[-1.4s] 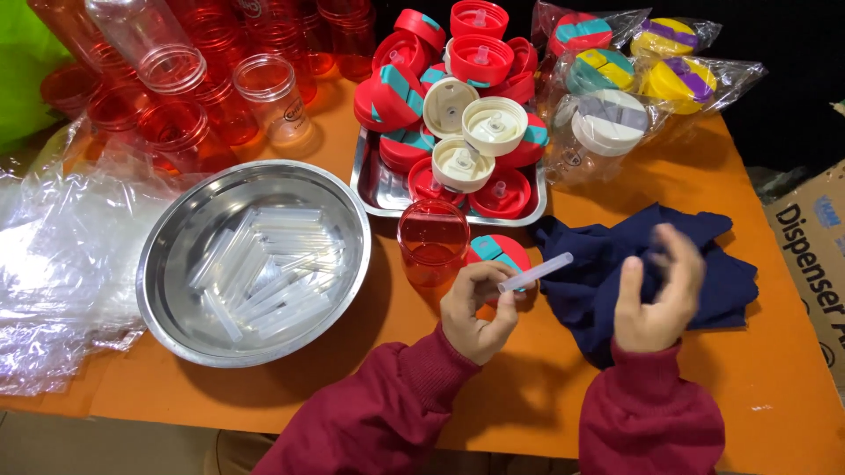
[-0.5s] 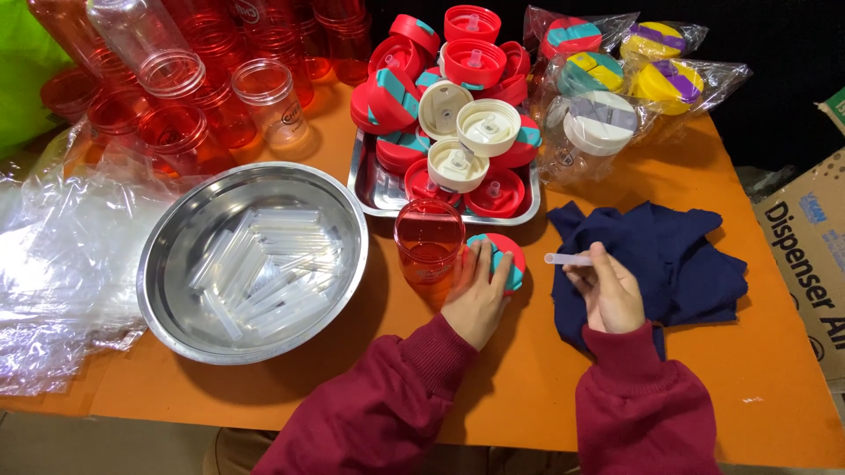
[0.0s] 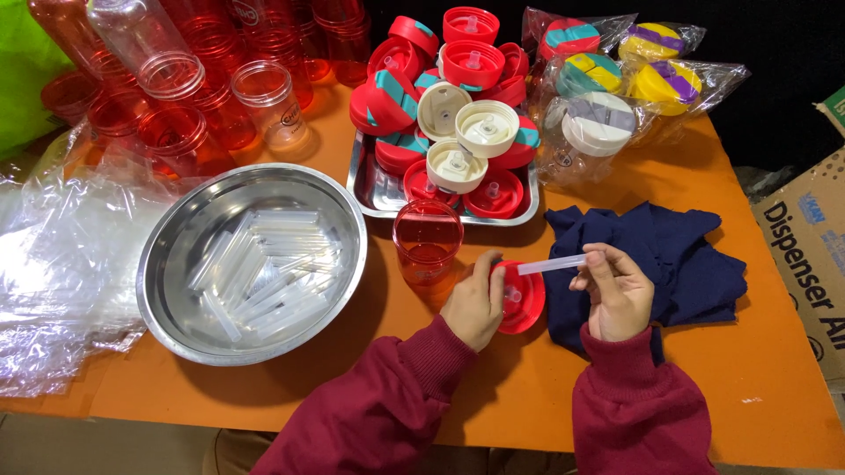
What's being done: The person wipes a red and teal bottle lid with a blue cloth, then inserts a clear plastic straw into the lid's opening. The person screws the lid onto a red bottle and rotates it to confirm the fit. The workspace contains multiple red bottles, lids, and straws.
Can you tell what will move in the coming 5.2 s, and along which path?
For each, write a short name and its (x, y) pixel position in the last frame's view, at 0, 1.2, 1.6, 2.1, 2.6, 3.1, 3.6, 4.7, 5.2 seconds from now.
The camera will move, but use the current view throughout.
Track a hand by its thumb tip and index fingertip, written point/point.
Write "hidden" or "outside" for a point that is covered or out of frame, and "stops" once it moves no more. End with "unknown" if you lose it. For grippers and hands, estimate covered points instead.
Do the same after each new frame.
clear plastic straw: (553, 264) (515, 257) (521, 260) (515, 266) (531, 271) (529, 276) (530, 282) (520, 277) (514, 276)
left hand: (500, 271)/(501, 254) (508, 293)/(497, 281) (509, 294)/(499, 283) (507, 294)/(497, 284) (508, 296)/(499, 284) (508, 294)/(499, 285) (507, 295)/(498, 285) (501, 295)/(496, 284) (501, 297)/(494, 286)
right hand: (592, 254)/(590, 249) (513, 250)/(514, 254) (517, 255)/(517, 258) (507, 267)/(511, 262) (510, 274)/(509, 271) (510, 280)/(510, 274) (511, 286)/(510, 280) (503, 282)/(506, 281) (500, 282)/(508, 281)

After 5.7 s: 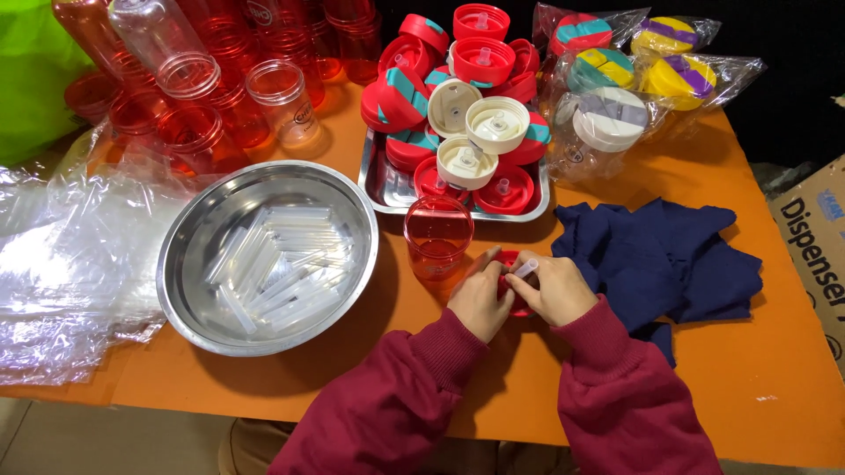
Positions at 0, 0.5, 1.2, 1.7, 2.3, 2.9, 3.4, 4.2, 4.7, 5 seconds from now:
clear plastic straw: (523, 269) (530, 273) (507, 290) (555, 223) hidden hidden hidden hidden hidden hidden
red and teal bottle lid: (515, 282) (524, 278) (529, 265) (582, 223) (538, 244) (509, 244) (509, 245) (520, 242) (515, 243) (511, 247)
translucent red bottle: (438, 240) (438, 240) (438, 240) (438, 240) (499, 268) (496, 274) stops
left hand: (509, 293)/(505, 279) (516, 288)/(510, 271) (531, 267)/(520, 255) (487, 242)/(433, 188) (539, 302)/(491, 219) (521, 284)/(469, 210) (526, 288)/(472, 206) (526, 292)/(488, 221) (523, 286)/(489, 222) (521, 287)/(485, 225)
right hand: (509, 276)/(516, 274) (498, 288)/(508, 248) (585, 255)/(533, 245) (628, 220)/(588, 204) (515, 286)/(561, 224) (498, 285)/(555, 216) (492, 286)/(543, 218) (498, 284)/(558, 223) (491, 280)/(550, 225) (484, 288)/(540, 228)

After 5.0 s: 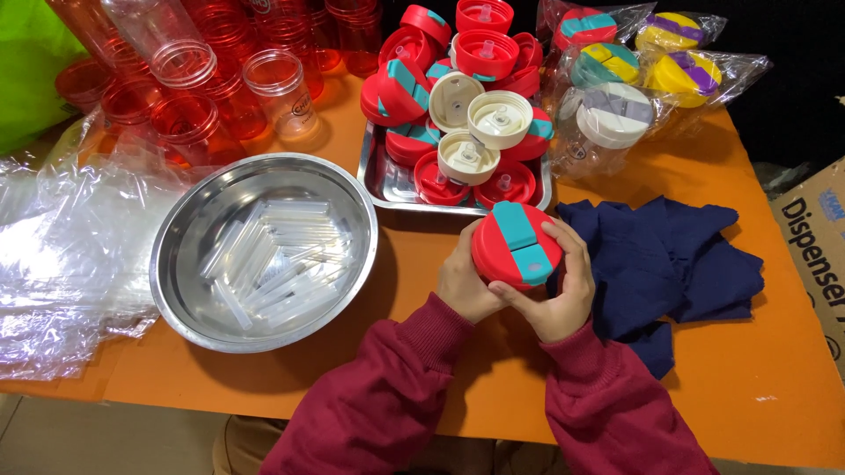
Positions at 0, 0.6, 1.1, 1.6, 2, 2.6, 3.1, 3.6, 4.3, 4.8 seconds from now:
red and teal bottle lid: (518, 245) (521, 252) (494, 229) (512, 245) (484, 222) (496, 233) (524, 261) (521, 256) (525, 263) (520, 264)
translucent red bottle: (502, 276) (503, 284) (487, 266) (481, 263) (476, 260) (492, 275) (507, 290) stops
left hand: (526, 286)/(490, 223) (541, 302)/(499, 227) (519, 270)/(471, 216) (539, 296)/(495, 227) (516, 264)/(460, 205) (525, 285)/(459, 198) (536, 323)/(484, 200) (533, 300)/(472, 202) (529, 307)/(479, 203) (529, 301)/(484, 207)
right hand: (489, 288)/(548, 226) (537, 287)/(556, 216) (530, 305)/(544, 268) (581, 274)/(548, 211) (555, 295)/(528, 262) (551, 296)/(547, 219) (545, 288)/(574, 210) (498, 294)/(547, 238) (502, 306)/(545, 245) (491, 299)/(544, 241)

